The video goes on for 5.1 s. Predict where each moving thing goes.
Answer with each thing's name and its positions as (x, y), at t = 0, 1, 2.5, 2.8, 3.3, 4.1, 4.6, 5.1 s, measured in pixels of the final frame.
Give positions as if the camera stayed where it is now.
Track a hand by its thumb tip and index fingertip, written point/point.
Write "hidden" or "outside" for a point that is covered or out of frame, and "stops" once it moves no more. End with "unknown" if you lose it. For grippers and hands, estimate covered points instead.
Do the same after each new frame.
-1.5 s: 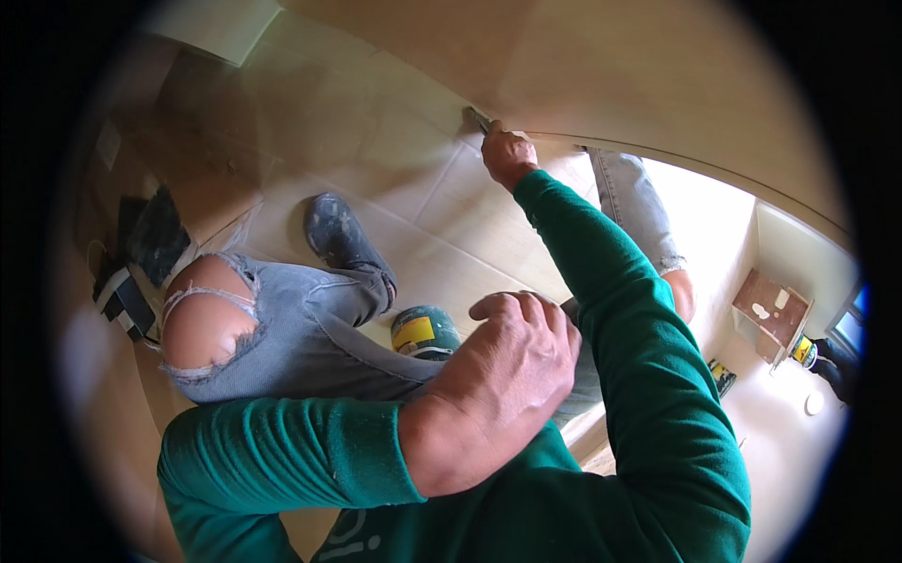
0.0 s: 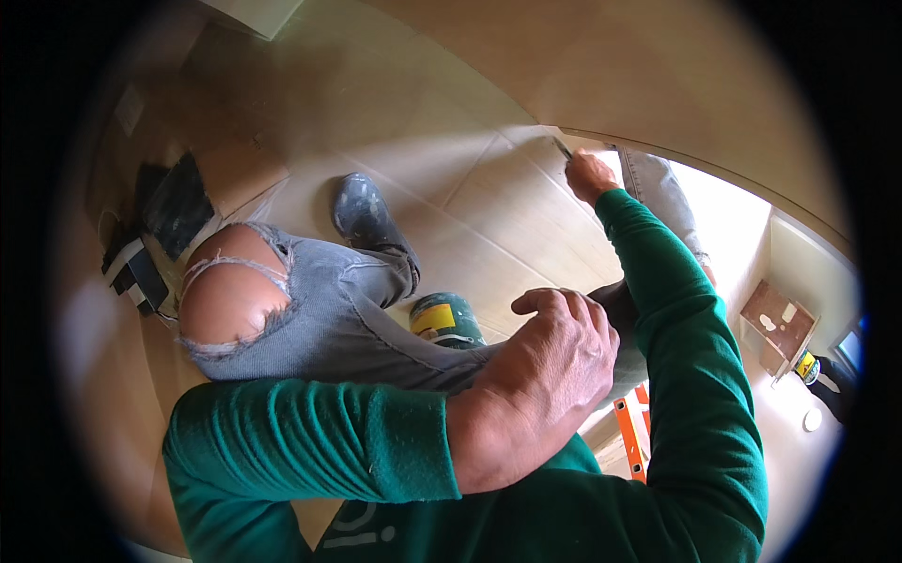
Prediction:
gray metal utility knife: (565, 151) (498, 99) (515, 125) (455, 68) (486, 106) (633, 213) stops
left hand: (563, 348)/(574, 311) (555, 341)/(564, 303) (562, 337)/(571, 306) (549, 306)/(551, 277) (558, 334)/(570, 299) (481, 119)/(467, 119) (496, 99)/(481, 101) (467, 101)/(458, 92)
right hand: (568, 156)/(573, 159) (506, 125)/(513, 121) (511, 138)/(526, 142) (454, 80)/(476, 88) (483, 117)/(499, 129) (642, 234)/(653, 225) stops

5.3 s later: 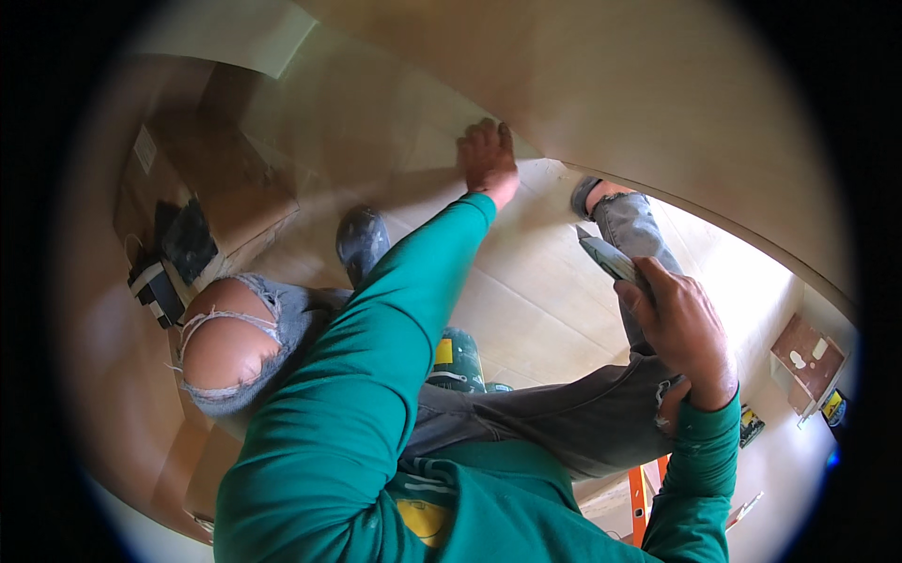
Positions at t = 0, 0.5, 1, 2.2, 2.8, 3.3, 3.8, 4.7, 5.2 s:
gray metal utility knife: (613, 260) (616, 230) (522, 149) (443, 78) (433, 82) (449, 80) (518, 138) (325, 55) (383, 70)
left hand: (505, 153)/(499, 131) (520, 209)/(518, 210) (570, 500)/(565, 493) (570, 479)/(655, 408) (563, 477)/(629, 409) (549, 425)/(619, 346) (556, 223)/(508, 237) (335, 63)/(330, 71) (379, 74)/(368, 83)
right hand: (627, 288)/(640, 271) (625, 257)/(636, 235) (522, 166)/(543, 160) (447, 94)/(454, 88) (451, 101)/(456, 93) (455, 98)/(463, 88) (530, 175)/(544, 166) (564, 326)/(565, 263) (542, 321)/(543, 252)

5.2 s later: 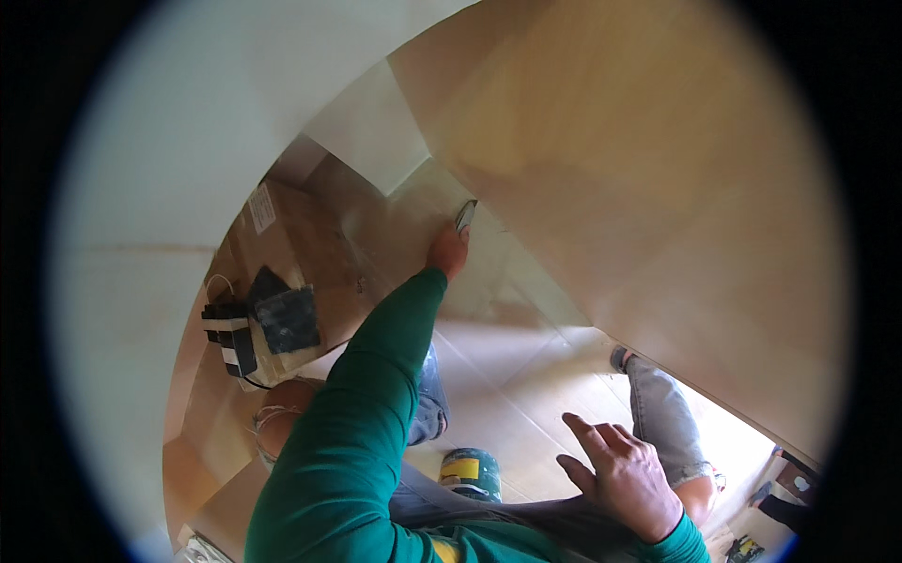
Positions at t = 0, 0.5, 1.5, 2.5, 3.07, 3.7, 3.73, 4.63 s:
gray metal utility knife: (464, 218) (453, 216) (429, 194) (487, 240) (481, 233) (474, 237) (480, 237) (507, 238)
left hand: (460, 222)/(449, 226) (447, 221)/(435, 223) (434, 201)/(427, 213) (490, 252)/(476, 257) (489, 244)/(476, 250) (486, 252)/(474, 258) (485, 250)/(473, 256) (518, 267)/(512, 264)
right hand: (567, 463)/(575, 419) (563, 466)/(571, 420) (572, 458)/(582, 417) (554, 449)/(562, 407) (564, 443)/(575, 405) (569, 447)/(579, 410) (567, 449)/(576, 411) (558, 442)/(566, 405)

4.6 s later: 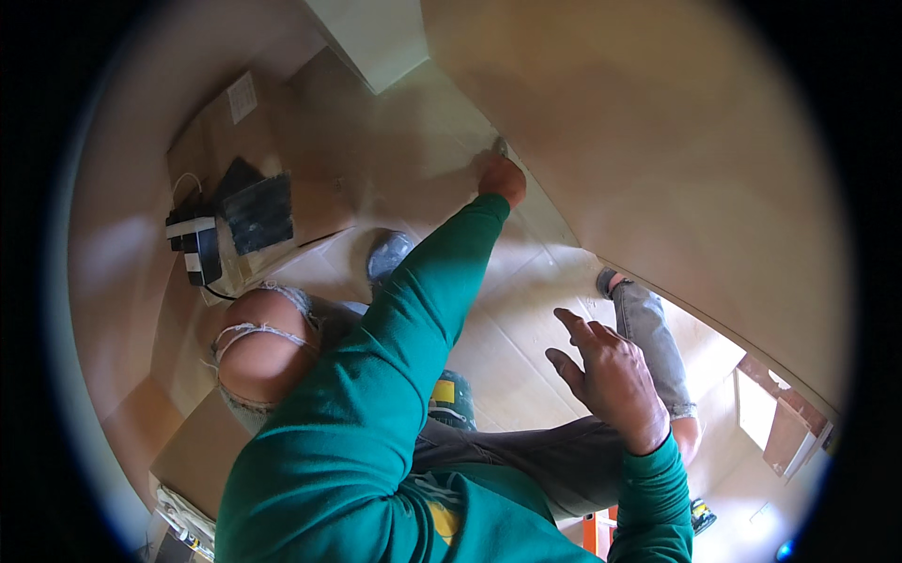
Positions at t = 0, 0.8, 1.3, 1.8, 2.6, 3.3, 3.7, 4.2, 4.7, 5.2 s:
gray metal utility knife: (500, 149) (506, 143) (507, 130) (483, 119) (525, 164) (478, 108) (535, 197) (542, 184) (552, 189) (535, 178)
left hand: (510, 179)/(502, 176) (533, 176)/(530, 172) (534, 170)/(533, 167) (504, 149)/(502, 144) (530, 181)/(524, 178) (477, 144)/(477, 141) (534, 216)/(530, 213) (550, 213)/(542, 211) (562, 210)/(554, 207) (547, 203)/(545, 205)
right hand: (558, 354)/(568, 313) (557, 345)/(567, 303) (562, 341)/(573, 300) (547, 344)/(555, 297) (564, 342)/(565, 295) (567, 344)/(575, 299) (550, 344)/(557, 297) (563, 342)/(575, 298) (574, 339)/(584, 298) (569, 337)/(579, 294)

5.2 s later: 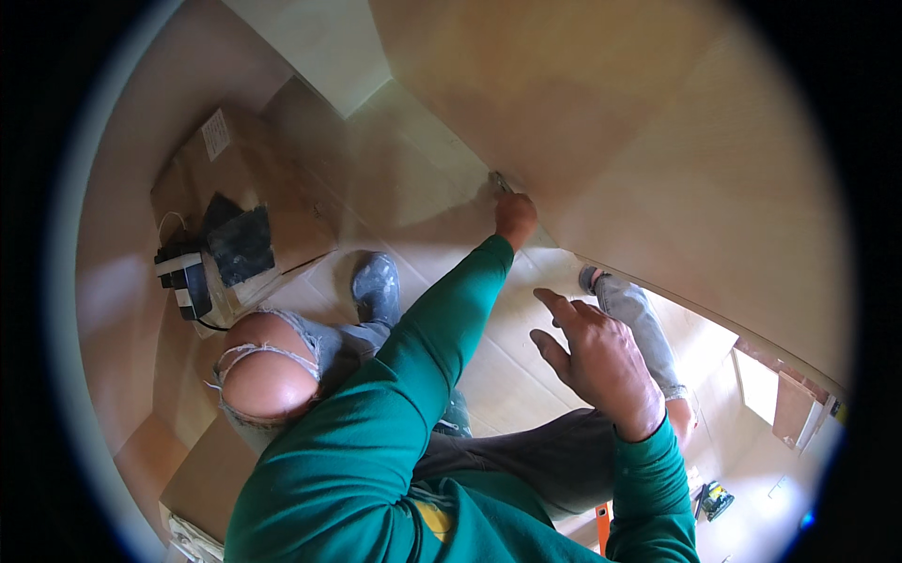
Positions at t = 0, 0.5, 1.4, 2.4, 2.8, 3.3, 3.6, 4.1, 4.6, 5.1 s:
gray metal utility knife: (503, 186) (465, 179) (529, 210) (479, 266) stops
left hand: (525, 209)/(522, 211) (490, 201)/(488, 201) (547, 224)/(540, 220) (476, 181)/(451, 159) (518, 229)/(517, 214) (495, 201)/(494, 175) (496, 203)/(498, 179) (495, 200)/(495, 178) (498, 201)/(500, 190) (555, 240)/(554, 239)
right hand: (544, 338)/(550, 295) (528, 338)/(532, 292) (550, 329)/(559, 290) (553, 336)/(558, 294) (555, 339)/(562, 296) (552, 335)/(560, 296) (549, 335)/(555, 295) (547, 334)/(553, 294) (545, 334)/(552, 298) (557, 303)/(563, 275)

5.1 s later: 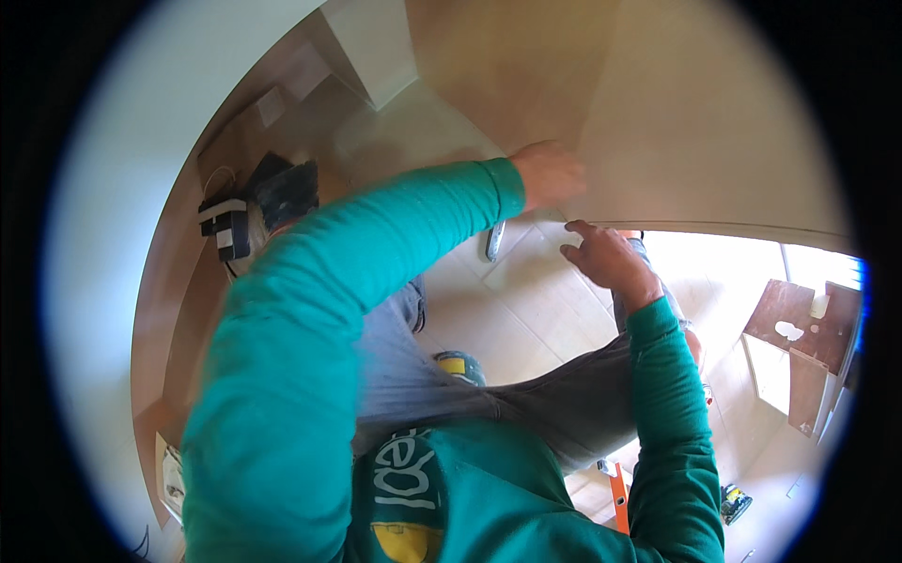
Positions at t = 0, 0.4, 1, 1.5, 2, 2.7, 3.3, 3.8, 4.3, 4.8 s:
gray metal utility knife: (496, 236) (496, 236) (494, 173) (520, 170) (522, 171) (516, 185) (524, 197) (511, 187) (486, 145) (519, 213)
left hand: (562, 191)/(561, 192) (597, 379)/(603, 349) (544, 347)/(582, 305) (545, 319)/(579, 281) (528, 318)/(557, 278) (524, 306)/(553, 272) (529, 306)/(567, 276) (537, 314)/(574, 283) (525, 276)/(562, 243) (527, 315)/(561, 285)
right hand: (567, 250)/(572, 229) (520, 246)/(549, 237) (496, 193)/(506, 185) (527, 189)/(531, 187) (526, 188)/(532, 187) (507, 194)/(518, 208) (511, 202)/(517, 218) (502, 196)/(515, 212) (478, 151)/(487, 167) (515, 227)/(519, 241)

